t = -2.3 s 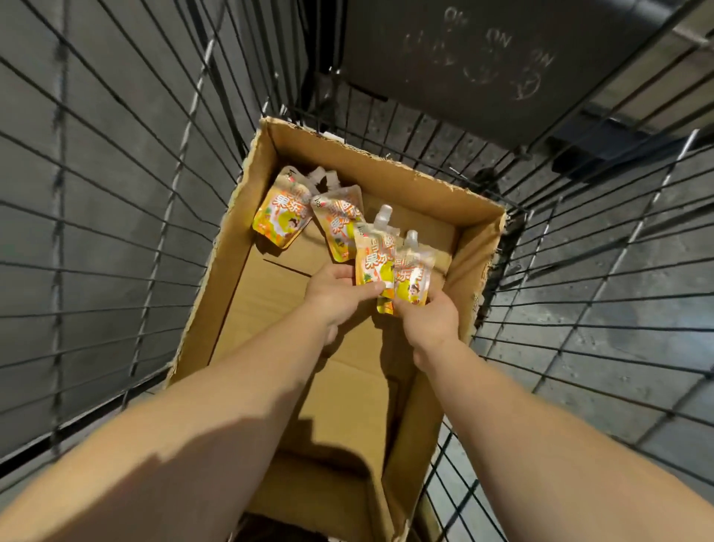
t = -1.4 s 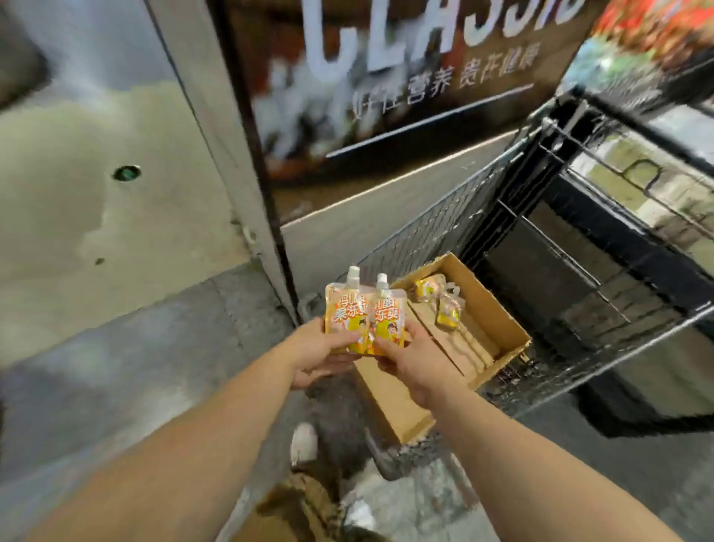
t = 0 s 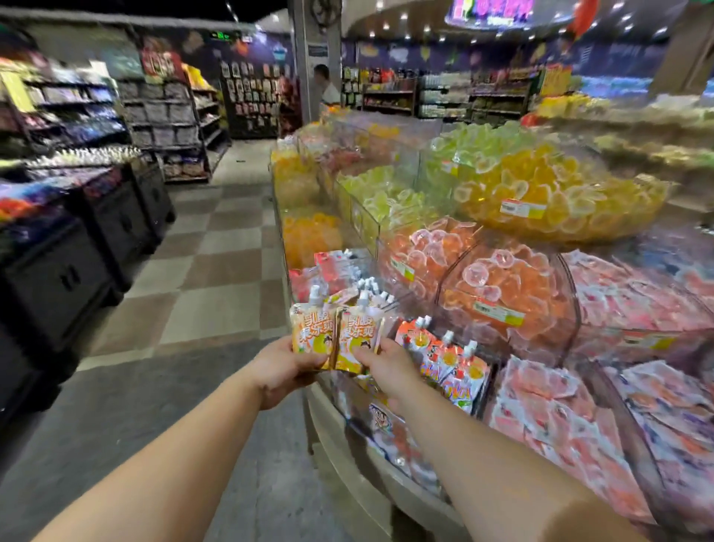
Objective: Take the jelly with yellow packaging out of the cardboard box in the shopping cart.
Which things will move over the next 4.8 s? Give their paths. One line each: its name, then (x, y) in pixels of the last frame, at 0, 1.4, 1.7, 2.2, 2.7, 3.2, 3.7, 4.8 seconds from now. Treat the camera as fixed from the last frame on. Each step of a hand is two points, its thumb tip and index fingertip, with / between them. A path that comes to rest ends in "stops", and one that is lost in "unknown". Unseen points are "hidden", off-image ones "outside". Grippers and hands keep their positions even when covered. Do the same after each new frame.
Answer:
yellow jelly pouch: (314, 333) (328, 285) (343, 289) (345, 298) (341, 296) (329, 288) hidden hidden
yellow jelly pouch: (358, 338) (353, 300) (364, 303) (361, 314) (357, 313) (337, 302) hidden hidden
left hand: (326, 359)/(328, 345) (326, 303)/(328, 299) (345, 306)/(352, 305) (335, 314)/(358, 301) (336, 318)/(354, 305) (381, 364)/(410, 348) unknown
right hand: (350, 347)/(353, 346) (351, 306)/(360, 311) (346, 305)/(352, 302) (361, 329)/(363, 336) (354, 327)/(371, 338) (382, 379)/(417, 389) unknown

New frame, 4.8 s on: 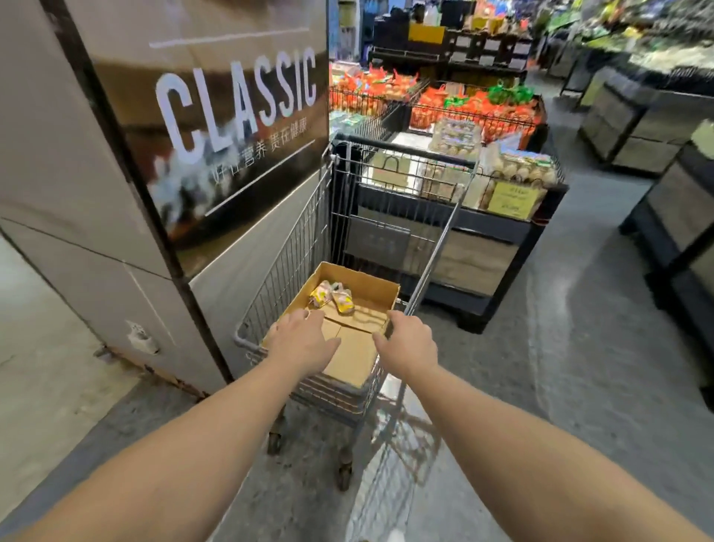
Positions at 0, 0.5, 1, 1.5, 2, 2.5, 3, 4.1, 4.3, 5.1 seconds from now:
yellow jelly pouch: (320, 295) (320, 295) (320, 295) (329, 302) (332, 299) (309, 294) outside hidden hidden hidden
yellow jelly pouch: (343, 300) (343, 300) (343, 300) (347, 304) (353, 293) (334, 273) outside hidden hidden hidden
left hand: (342, 334)/(322, 312) (325, 265)/(311, 259) (331, 288)/(320, 284) (336, 307)/(326, 311) (338, 306)/(336, 307) (320, 304)/(316, 304) outside unknown
right hand: (373, 329)/(386, 314) (350, 257)/(359, 251) (348, 283)/(351, 281) (343, 306)/(355, 304) (348, 300)/(349, 299) (330, 285)/(332, 279) outside unknown

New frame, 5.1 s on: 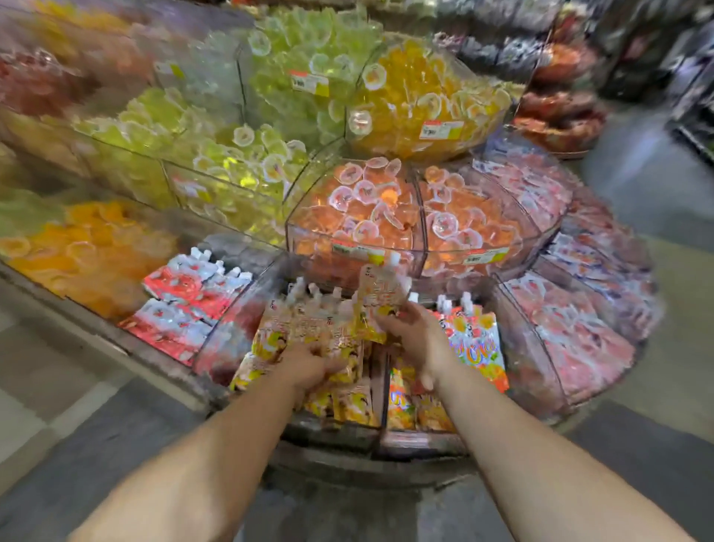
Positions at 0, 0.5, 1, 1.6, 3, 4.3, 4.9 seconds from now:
yellow jelly pouch: (309, 333) (333, 334) (335, 334) (295, 320) hidden hidden hidden
yellow jelly pouch: (379, 302) (389, 301) (379, 300) (317, 335) (311, 340) hidden hidden
left hand: (351, 362)/(334, 356) (364, 361)/(338, 345) (355, 356)/(332, 347) (311, 345)/(309, 334) (308, 363)/(312, 323) outside unknown
right hand: (371, 315)/(377, 307) (380, 314)/(385, 305) (369, 311)/(375, 317) (316, 348)/(326, 343) (328, 364)/(341, 349) unknown

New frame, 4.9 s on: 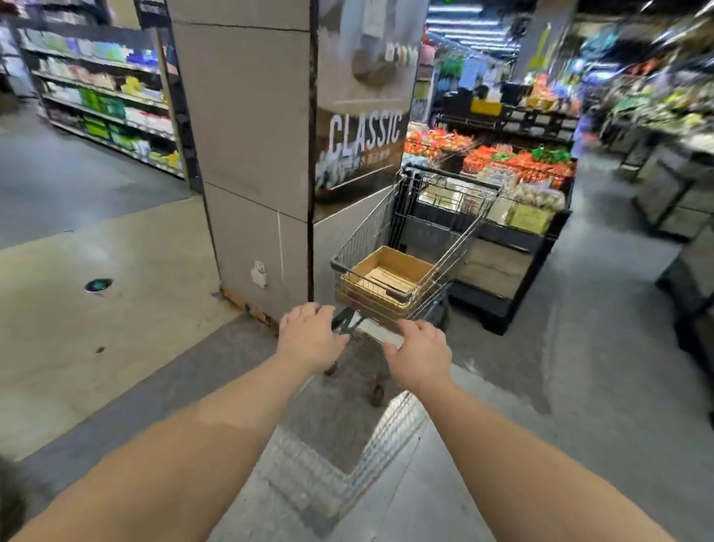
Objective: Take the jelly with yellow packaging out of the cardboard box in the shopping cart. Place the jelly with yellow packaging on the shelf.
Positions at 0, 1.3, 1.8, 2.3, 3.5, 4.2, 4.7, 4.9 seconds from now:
open cardboard box: (388, 283) (388, 283) (389, 279) (387, 285) (385, 245) outside hidden hidden
left hand: (349, 332)/(331, 307) (387, 252)/(370, 249) (384, 286)/(363, 295) (393, 291)/(368, 301) (415, 266)/(395, 264) unknown
right hand: (387, 338)/(401, 320) (425, 235)/(429, 231) (419, 254)/(416, 249) (415, 265)/(411, 258) (411, 214)/(402, 200) outside unknown

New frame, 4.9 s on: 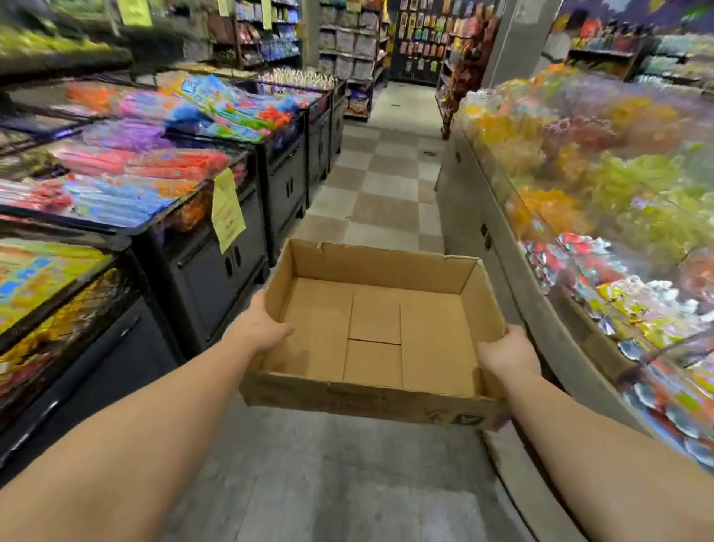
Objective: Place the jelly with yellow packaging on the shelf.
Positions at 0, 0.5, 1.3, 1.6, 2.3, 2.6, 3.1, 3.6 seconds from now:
open cardboard box: (376, 338) (360, 215) (371, 147) (369, 133) (391, 117) (392, 116) (405, 121) (416, 136)
left hand: (296, 319)/(262, 285) (317, 200)/(294, 182) (345, 136)/(331, 129) (346, 122)/(334, 122) (373, 108)/(362, 107) (375, 108)/(366, 108) (395, 112)/(391, 111) (409, 126)/(405, 128)
right hand: (478, 339)/(497, 333) (419, 217)/(431, 215) (407, 140)/(414, 143) (400, 128)/(405, 130) (415, 114)/(421, 117) (413, 112)/(419, 115) (419, 123)/(425, 128) (423, 139)/(429, 145)

